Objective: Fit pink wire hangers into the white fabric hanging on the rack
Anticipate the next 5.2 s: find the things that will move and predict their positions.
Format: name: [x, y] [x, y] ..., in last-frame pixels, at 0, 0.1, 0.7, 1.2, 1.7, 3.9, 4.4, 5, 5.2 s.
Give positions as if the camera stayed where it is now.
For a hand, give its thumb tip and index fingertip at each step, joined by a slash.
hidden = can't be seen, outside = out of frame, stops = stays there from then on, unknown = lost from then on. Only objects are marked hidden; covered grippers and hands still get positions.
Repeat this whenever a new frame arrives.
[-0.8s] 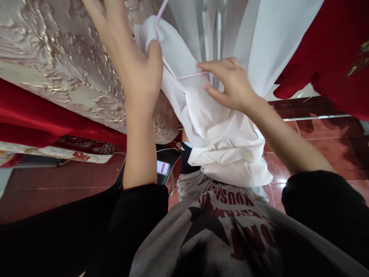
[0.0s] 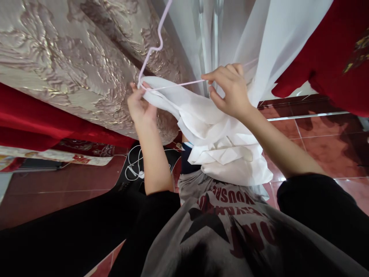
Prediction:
pink wire hanger: [199, 82] [199, 82] [200, 79] [207, 80] [209, 77] [213, 84] [216, 82] stops
left hand: [151, 91]/[147, 86] [154, 92]/[149, 86] [162, 81]/[157, 82] [161, 85]/[166, 90] [151, 86]/[154, 81] unknown
right hand: [208, 89]/[202, 80] [207, 90]/[202, 81] [229, 75]/[218, 63] [261, 80]/[266, 81] [258, 82]/[258, 85] [223, 73]/[225, 77] [224, 72]/[228, 74] [227, 70]/[230, 74] [227, 70]/[228, 73]

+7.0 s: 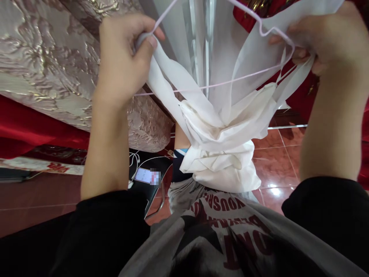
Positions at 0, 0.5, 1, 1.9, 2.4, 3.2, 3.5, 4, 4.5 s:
pink wire hanger: [213, 85] [209, 87] [204, 83] [197, 99] [196, 98] [199, 98] [194, 97] [201, 96] [201, 96]
white dress with sheer straps: [219, 135] [216, 140] [214, 138] [209, 141] [209, 143] [209, 142] [209, 146] [214, 139] [215, 140]
left hand: [148, 52]/[164, 40] [150, 53]/[165, 39] [148, 69]/[169, 42] [181, 109]/[179, 105] [190, 113]/[186, 107] [116, 106]/[109, 99] [160, 99]/[168, 92] [166, 96]/[173, 101] [167, 97]/[174, 103]
right hand: [293, 33]/[284, 38] outside/[273, 49] [226, 63]/[218, 58] [200, 105]/[199, 101] [202, 99]/[201, 101] [204, 98]/[203, 101] [203, 100]/[197, 99] [238, 104]/[261, 83] [255, 95]/[255, 91]

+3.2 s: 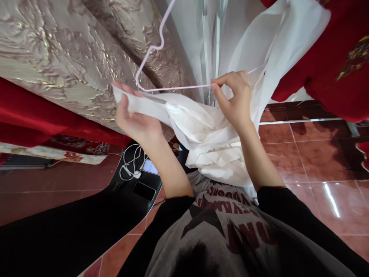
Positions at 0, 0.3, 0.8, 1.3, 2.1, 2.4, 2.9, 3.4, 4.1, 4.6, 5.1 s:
pink wire hanger: [208, 85] [202, 85] [211, 83] [211, 83] [211, 83] [215, 84] [217, 85] [223, 80] [227, 79] [227, 80] [219, 67]
white dress with sheer straps: [216, 135] [217, 139] [223, 132] [224, 132] [226, 133] [226, 133] [227, 132] [229, 135] [221, 137] [219, 136] [220, 133]
left hand: [122, 95]/[114, 86] [166, 87]/[174, 79] [173, 82]/[180, 89] [175, 83]/[182, 91] [174, 84]/[184, 90] [169, 84]/[180, 91] [163, 82]/[174, 91] [173, 85]/[183, 89] [138, 90]/[146, 83] [139, 13]/[148, 34] [144, 32]/[141, 40]
right hand: [213, 85]/[211, 89] [211, 89]/[205, 87] [251, 93]/[279, 68] [270, 83]/[271, 77] [292, 73]/[302, 71] [324, 11]/[327, 3] unknown

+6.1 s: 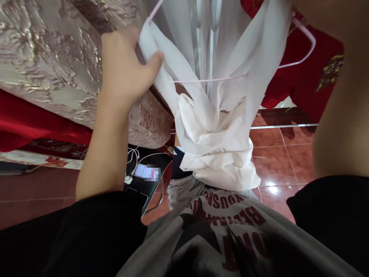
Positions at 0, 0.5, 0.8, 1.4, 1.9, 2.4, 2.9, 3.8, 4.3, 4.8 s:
pink wire hanger: [213, 80] [204, 80] [206, 87] [198, 90] [200, 92] [196, 90] [204, 90] [206, 91] [210, 89] [212, 89]
white dress with sheer straps: [216, 137] [213, 138] [211, 139] [209, 142] [206, 138] [212, 140] [216, 139] [218, 138] [219, 138] [217, 143]

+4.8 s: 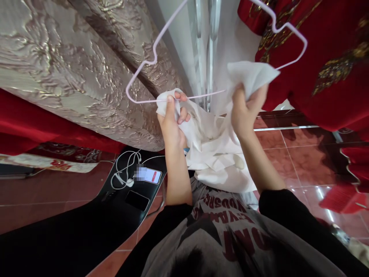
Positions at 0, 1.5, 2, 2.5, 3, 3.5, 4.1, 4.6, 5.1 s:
pink wire hanger: [213, 93] [218, 84] [216, 85] [212, 84] [205, 91] stops
white dress with sheer straps: [218, 145] [222, 141] [219, 138] [217, 139] [212, 139] [211, 139] [212, 139] [214, 144] [218, 142]
left hand: [173, 93]/[180, 98] [155, 54]/[130, 70] [162, 52]/[138, 73] [168, 36]/[142, 64] [170, 101]/[159, 99] [171, 97]/[176, 101] [101, 63]/[112, 41] [152, 89]/[170, 89] [155, 85]/[169, 96]

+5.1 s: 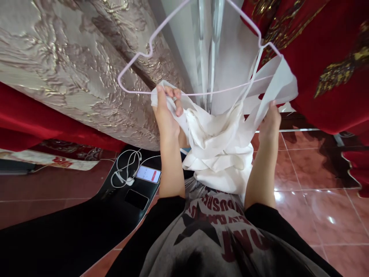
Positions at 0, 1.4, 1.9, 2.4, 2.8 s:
pink wire hanger: [205, 94] [216, 93] [219, 91] [215, 95] [215, 93]
white dress with sheer straps: [218, 142] [217, 144] [216, 145] [210, 143] [210, 143]
left hand: [157, 85]/[171, 96] [161, 80]/[175, 98] [175, 105]/[180, 106] [132, 83]/[121, 87] [145, 70]/[154, 63]
right hand: [276, 101]/[270, 99] [288, 74]/[274, 79] [225, 83]/[224, 88] [219, 89]/[220, 93] [219, 89]/[218, 93]

